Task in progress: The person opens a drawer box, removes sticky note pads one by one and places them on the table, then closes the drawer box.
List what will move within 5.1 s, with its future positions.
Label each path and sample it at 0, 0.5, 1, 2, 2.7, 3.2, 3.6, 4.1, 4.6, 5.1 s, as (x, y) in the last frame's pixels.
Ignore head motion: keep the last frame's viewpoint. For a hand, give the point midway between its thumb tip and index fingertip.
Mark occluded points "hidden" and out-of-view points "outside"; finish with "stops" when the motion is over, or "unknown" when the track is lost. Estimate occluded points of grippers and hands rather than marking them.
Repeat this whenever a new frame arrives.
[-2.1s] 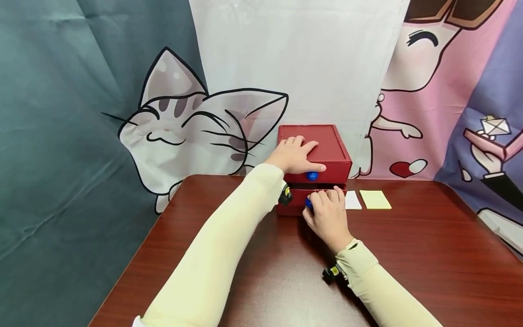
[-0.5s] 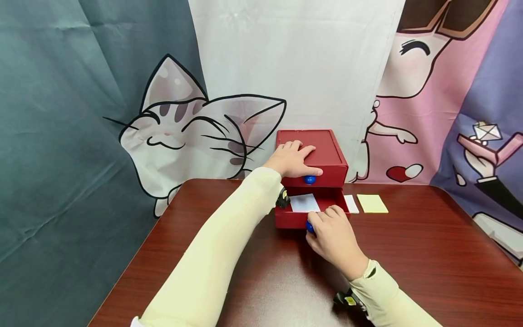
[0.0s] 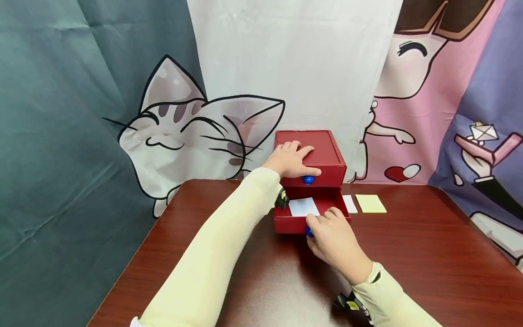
pale blue sticky note pad: (303, 207) (303, 207) (300, 210) (299, 206) (307, 198) (319, 195) (323, 196) (332, 193) (351, 187) (348, 197)
right hand: (311, 234) (314, 205) (304, 215) (304, 208) (311, 201) (323, 193) (327, 193) (342, 185) (364, 175) (357, 184)

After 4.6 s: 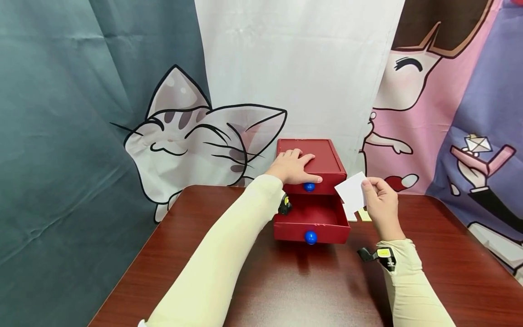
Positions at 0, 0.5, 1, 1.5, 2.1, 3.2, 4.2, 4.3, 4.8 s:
pale blue sticky note pad: (352, 192) (349, 201) (351, 204) (359, 209) (365, 217) (356, 236) (358, 239) stops
right hand: (364, 182) (357, 190) (357, 193) (361, 197) (363, 207) (350, 225) (352, 232) (352, 233) (354, 236)

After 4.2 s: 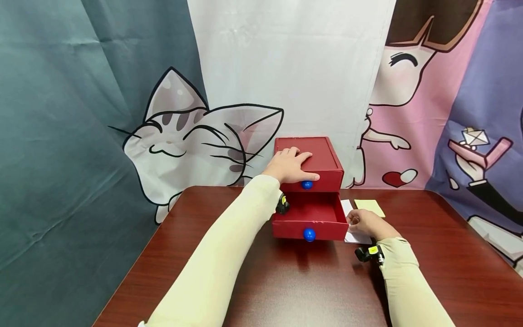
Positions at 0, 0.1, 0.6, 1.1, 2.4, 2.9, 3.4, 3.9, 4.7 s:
pale blue sticky note pad: (356, 235) (356, 235) (358, 237) (365, 230) stops
right hand: (351, 229) (351, 230) (353, 233) (349, 201) (312, 236) (308, 241) stops

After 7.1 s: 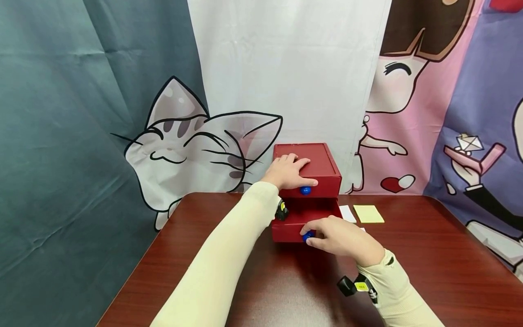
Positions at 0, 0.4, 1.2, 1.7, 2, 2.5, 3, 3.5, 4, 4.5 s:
red drawer with blue knob: (300, 232) (300, 230) (299, 225) (299, 218) (299, 214) (298, 207) stops
right hand: (305, 242) (305, 240) (304, 235) (304, 230) (303, 225) (301, 219) (301, 218) (299, 226) (301, 232) (300, 232)

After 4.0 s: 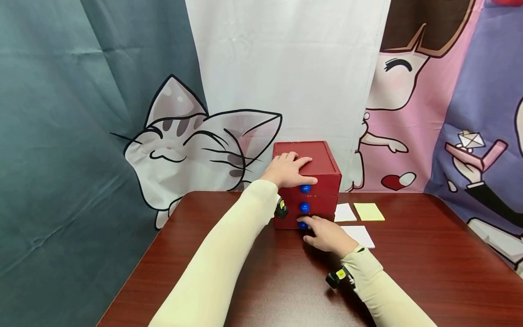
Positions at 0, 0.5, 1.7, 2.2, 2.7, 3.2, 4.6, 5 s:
red drawer with blue knob: (296, 223) (296, 223) (296, 237) (297, 243) (297, 249) (297, 253) stops
right hand: (301, 230) (300, 230) (302, 246) (302, 254) (303, 261) (303, 267) (294, 239) (297, 240)

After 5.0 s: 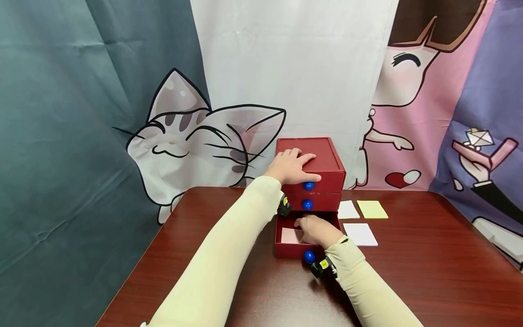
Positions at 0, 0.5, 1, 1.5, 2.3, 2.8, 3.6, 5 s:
pink sticky note pad: (293, 236) (293, 234) (291, 235) (292, 233) (303, 222) (321, 209) (352, 197) (387, 216)
right hand: (300, 237) (301, 237) (300, 239) (296, 235) (305, 218) (324, 205) (357, 196) (394, 215)

